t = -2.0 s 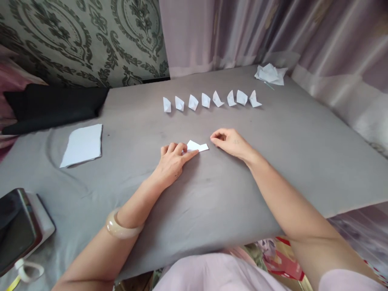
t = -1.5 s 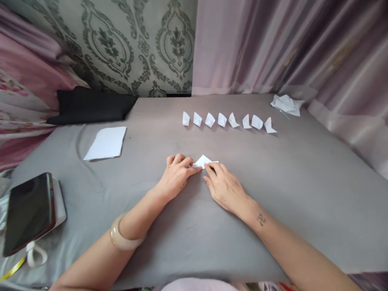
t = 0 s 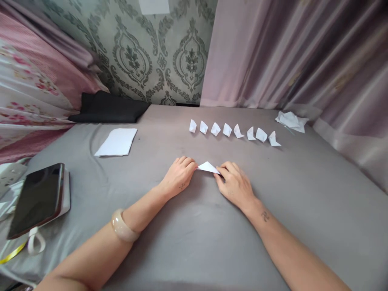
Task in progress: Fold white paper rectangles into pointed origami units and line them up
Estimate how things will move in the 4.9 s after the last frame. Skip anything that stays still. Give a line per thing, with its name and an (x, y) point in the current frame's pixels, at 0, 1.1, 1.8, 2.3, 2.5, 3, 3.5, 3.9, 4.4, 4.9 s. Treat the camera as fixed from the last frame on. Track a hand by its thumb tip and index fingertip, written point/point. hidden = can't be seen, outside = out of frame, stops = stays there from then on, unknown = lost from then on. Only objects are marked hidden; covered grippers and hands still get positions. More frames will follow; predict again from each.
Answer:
white folded paper: (207, 167) (205, 176) (211, 183) (209, 190) (210, 190) (210, 188) (211, 186) (212, 186) (211, 185) (209, 194)
left hand: (195, 168)/(198, 170) (201, 181)/(201, 172) (212, 188)/(219, 185) (212, 189)/(219, 184) (212, 190)/(219, 183) (211, 190)/(218, 182) (208, 190)/(217, 183) (206, 189)/(217, 183) (205, 189)/(216, 185) (205, 190)/(214, 191)
right hand: (217, 174)/(216, 173) (215, 184)/(214, 179) (215, 188)/(216, 189) (215, 185)/(215, 189) (215, 185)/(215, 189) (214, 185)/(215, 188) (214, 186)/(215, 189) (219, 192)/(212, 191) (218, 193)/(211, 191) (216, 192)/(214, 194)

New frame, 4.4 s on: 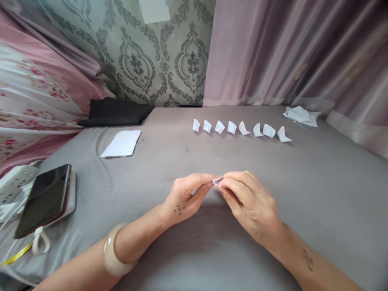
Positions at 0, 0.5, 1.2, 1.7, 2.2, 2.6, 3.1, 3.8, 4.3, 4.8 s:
white folded paper: (216, 181) (214, 190) (217, 189) (215, 189) (214, 192) (213, 194) (214, 192) (218, 194) (228, 193) (231, 197)
left hand: (210, 186)/(222, 180) (211, 186)/(220, 188) (215, 191)/(221, 191) (214, 186)/(218, 179) (213, 186)/(221, 180) (214, 186)/(220, 181) (215, 186)/(218, 182) (218, 188)/(219, 188) (229, 193)/(227, 199) (231, 183)/(231, 181)
right hand: (225, 189)/(217, 186) (223, 188)/(220, 190) (223, 187)/(223, 192) (222, 183)/(224, 182) (224, 184)/(222, 184) (223, 185)/(221, 184) (223, 183)/(223, 188) (219, 183)/(216, 187) (231, 167)/(230, 173) (231, 173)/(225, 177)

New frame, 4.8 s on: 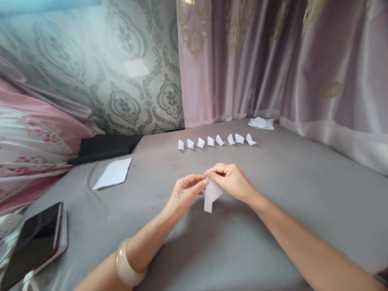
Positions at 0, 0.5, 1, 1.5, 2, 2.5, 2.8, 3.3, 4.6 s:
white folded paper: (212, 193) (208, 174) (202, 168) (202, 169) (205, 174) (205, 181) (202, 182) (204, 184) (202, 188)
left hand: (209, 181)/(210, 181) (205, 167)/(206, 168) (201, 167)/(205, 166) (201, 168)/(206, 166) (204, 169)/(208, 166) (204, 170)/(208, 168) (201, 168)/(204, 170) (200, 168)/(203, 169) (200, 171)/(200, 175)
right hand: (207, 173)/(205, 179) (212, 169)/(214, 168) (210, 177)/(201, 164) (207, 176)/(201, 163) (206, 171)/(201, 170) (207, 170)/(204, 175) (204, 172)/(201, 176) (203, 174)/(208, 172) (204, 175)/(200, 174)

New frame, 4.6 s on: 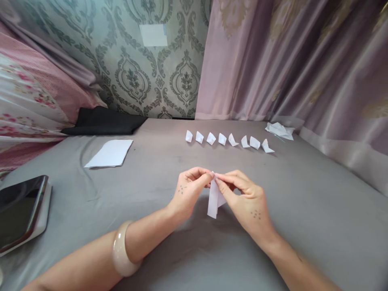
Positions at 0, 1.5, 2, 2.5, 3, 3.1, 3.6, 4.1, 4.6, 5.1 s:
white folded paper: (215, 196) (215, 202) (215, 204) (217, 202) (231, 198) (233, 199) (226, 179) (224, 188) (219, 185) (223, 187)
left hand: (214, 175)/(214, 180) (218, 175)/(213, 184) (217, 176)/(212, 184) (216, 176)/(215, 182) (221, 187)/(229, 187) (221, 189)/(230, 190) (223, 184)/(224, 187) (221, 182)/(220, 180) (216, 175)/(217, 177) (218, 179)/(224, 180)
right hand: (219, 181)/(213, 179) (215, 181)/(210, 184) (215, 184)/(214, 191) (219, 185)/(219, 190) (223, 182)/(226, 184) (222, 182)/(226, 188) (224, 179)/(219, 180) (225, 177)/(220, 183) (223, 183)/(217, 175) (224, 180)/(221, 178)

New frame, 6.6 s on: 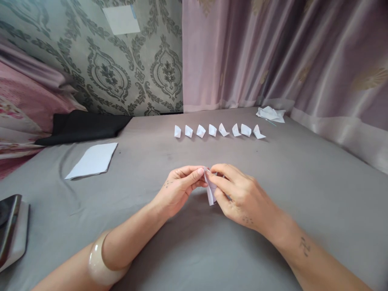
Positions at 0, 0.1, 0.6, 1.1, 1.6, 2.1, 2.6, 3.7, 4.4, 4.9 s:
white folded paper: (210, 188) (210, 188) (209, 187) (210, 190) (209, 193) (208, 190) (210, 193) (213, 197) (209, 202) (209, 203)
left hand: (204, 170)/(209, 171) (204, 170)/(209, 171) (204, 170)/(207, 174) (205, 171)/(208, 179) (204, 172)/(205, 178) (204, 171)/(205, 174) (206, 173)/(204, 175) (208, 175)/(204, 180) (207, 171)/(197, 185) (207, 173)/(188, 186)
right hand: (220, 185)/(205, 180) (220, 185)/(205, 178) (221, 187)/(206, 188) (210, 178)/(208, 187) (209, 178)/(212, 174) (211, 179)/(202, 173) (206, 176)/(204, 175) (206, 176)/(205, 179) (201, 178)/(205, 190) (200, 180)/(203, 192)

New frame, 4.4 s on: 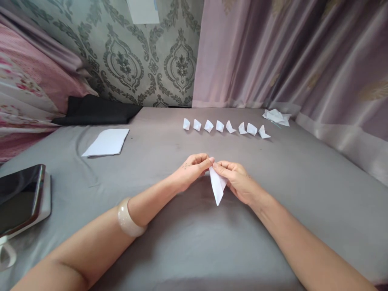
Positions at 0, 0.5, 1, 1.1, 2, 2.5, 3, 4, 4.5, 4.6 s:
white folded paper: (218, 185) (219, 185) (225, 163) (227, 161) (221, 162) (220, 163) (218, 163) (207, 165) (210, 173) (212, 177)
left hand: (218, 158)/(207, 170) (218, 159)/(200, 170) (214, 154)/(206, 177) (219, 160)/(216, 182) (217, 161)/(226, 169) (220, 161)/(225, 165) (225, 167)/(225, 164) (202, 169)/(211, 157) (207, 168)/(215, 158) (210, 170)/(215, 157)
right hand: (213, 163)/(214, 175) (212, 164)/(213, 176) (224, 153)/(224, 158) (228, 150)/(227, 157) (227, 154)/(221, 159) (226, 153)/(220, 160) (224, 155)/(218, 161) (217, 171)/(214, 177) (223, 162)/(217, 160) (224, 159)/(217, 161)

